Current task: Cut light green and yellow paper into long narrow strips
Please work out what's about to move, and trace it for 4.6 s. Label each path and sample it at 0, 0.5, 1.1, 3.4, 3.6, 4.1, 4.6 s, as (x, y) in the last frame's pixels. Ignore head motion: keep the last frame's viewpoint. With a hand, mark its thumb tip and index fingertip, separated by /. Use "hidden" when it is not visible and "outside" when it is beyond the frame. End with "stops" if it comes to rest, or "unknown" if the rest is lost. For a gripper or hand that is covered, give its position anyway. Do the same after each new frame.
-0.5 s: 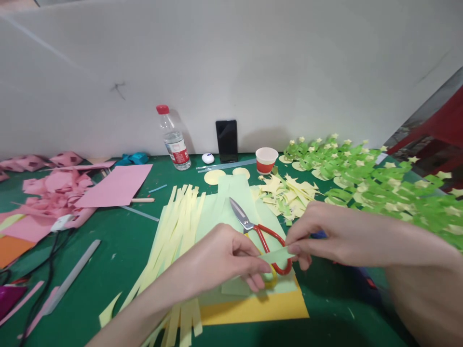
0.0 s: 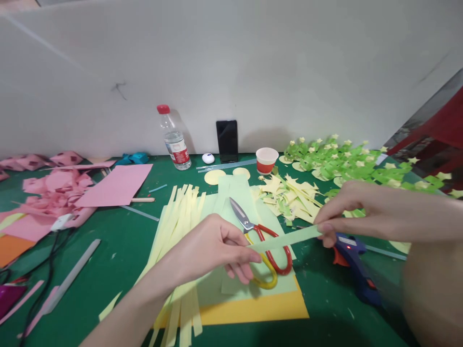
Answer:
light green paper strip: (293, 237) (278, 256) (308, 231) (317, 241) (317, 247) (302, 243) (321, 231)
left hand: (267, 264)/(257, 272) (272, 275)/(261, 281) (255, 249)/(248, 262) (254, 226)/(256, 225) (274, 246)/(279, 251) (258, 234)/(262, 247) (236, 203)/(238, 199)

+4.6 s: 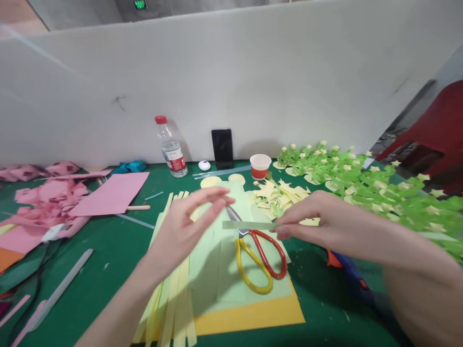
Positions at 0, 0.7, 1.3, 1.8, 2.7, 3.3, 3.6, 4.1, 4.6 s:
light green paper strip: (307, 228) (282, 229) (264, 231) (252, 225) (251, 242) (238, 230) (249, 232) (256, 245) (242, 239)
left hand: (227, 204)/(231, 201) (249, 237)/(256, 243) (233, 230)/(236, 243) (210, 226)/(212, 222) (242, 232)/(241, 247) (237, 231)/(238, 243) (244, 234)/(246, 245) (253, 251)/(254, 261) (239, 238)/(237, 252)
right hand: (276, 229)/(282, 249) (261, 235)/(258, 245) (286, 230)/(283, 237) (298, 224)/(304, 230) (274, 217)/(268, 215) (308, 202)/(288, 198) (257, 223)/(252, 235) (263, 242)/(261, 252) (276, 233)/(277, 242)

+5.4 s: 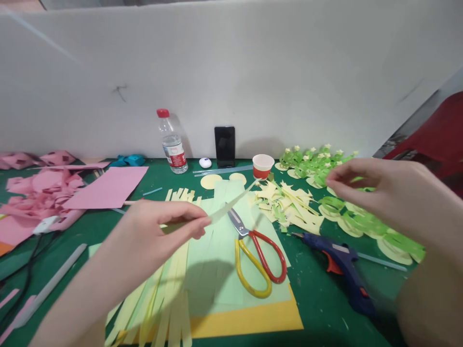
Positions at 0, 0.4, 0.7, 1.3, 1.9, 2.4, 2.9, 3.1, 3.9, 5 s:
light green paper strip: (199, 226) (243, 243) (249, 253) (225, 229) (236, 218) (249, 220) (254, 227) (254, 226) (282, 166) (259, 245)
left hand: (211, 221)/(209, 234) (252, 245)/(253, 257) (251, 249)/(251, 265) (214, 228)/(210, 247) (243, 212)/(237, 231) (259, 227)/(259, 240) (256, 234)/(250, 258) (254, 235)/(241, 263) (161, 199)/(160, 222) (249, 242)/(260, 253)
right hand: (319, 190)/(324, 195) (256, 235)/(259, 248) (266, 252)/(267, 261) (312, 214)/(325, 224) (256, 216)/(244, 212) (246, 226)/(241, 223) (246, 230)/(251, 231) (259, 205)/(264, 213) (349, 135)/(355, 152) (268, 240)/(264, 245)

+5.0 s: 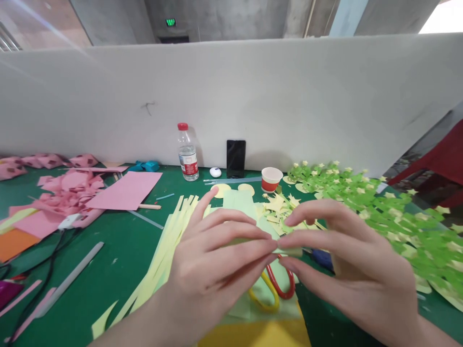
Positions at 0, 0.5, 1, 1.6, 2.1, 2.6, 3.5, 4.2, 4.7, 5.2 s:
light green paper strip: (277, 251) (266, 240) (267, 234) (298, 229) (333, 247) (335, 251) (336, 241) (336, 247) (322, 238) (288, 239)
left hand: (268, 247)/(278, 258) (258, 238)/(262, 250) (253, 237)/(256, 248) (242, 235)/(241, 252) (245, 244)/(248, 261) (264, 235)/(269, 232) (224, 203)/(228, 206) (258, 233)/(263, 240) (256, 226)/(259, 221) (255, 239)/(258, 252)

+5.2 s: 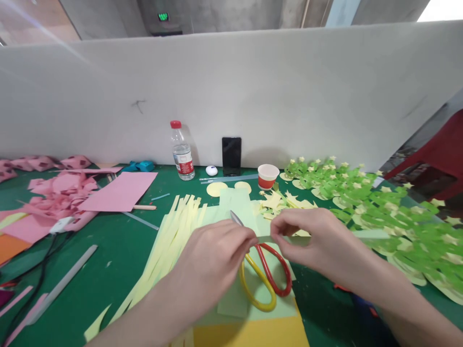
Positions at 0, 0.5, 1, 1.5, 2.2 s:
light green paper strip: (282, 238) (256, 219) (224, 242) (205, 242) (228, 210)
left hand: (249, 238)/(252, 252) (230, 232)/(230, 224) (249, 239)/(248, 252) (230, 244)/(227, 260) (130, 160)/(143, 172)
right hand: (280, 237)/(278, 248) (300, 230)/(305, 243) (288, 236)/(292, 246) (286, 223)/(279, 216) (249, 233)/(259, 256)

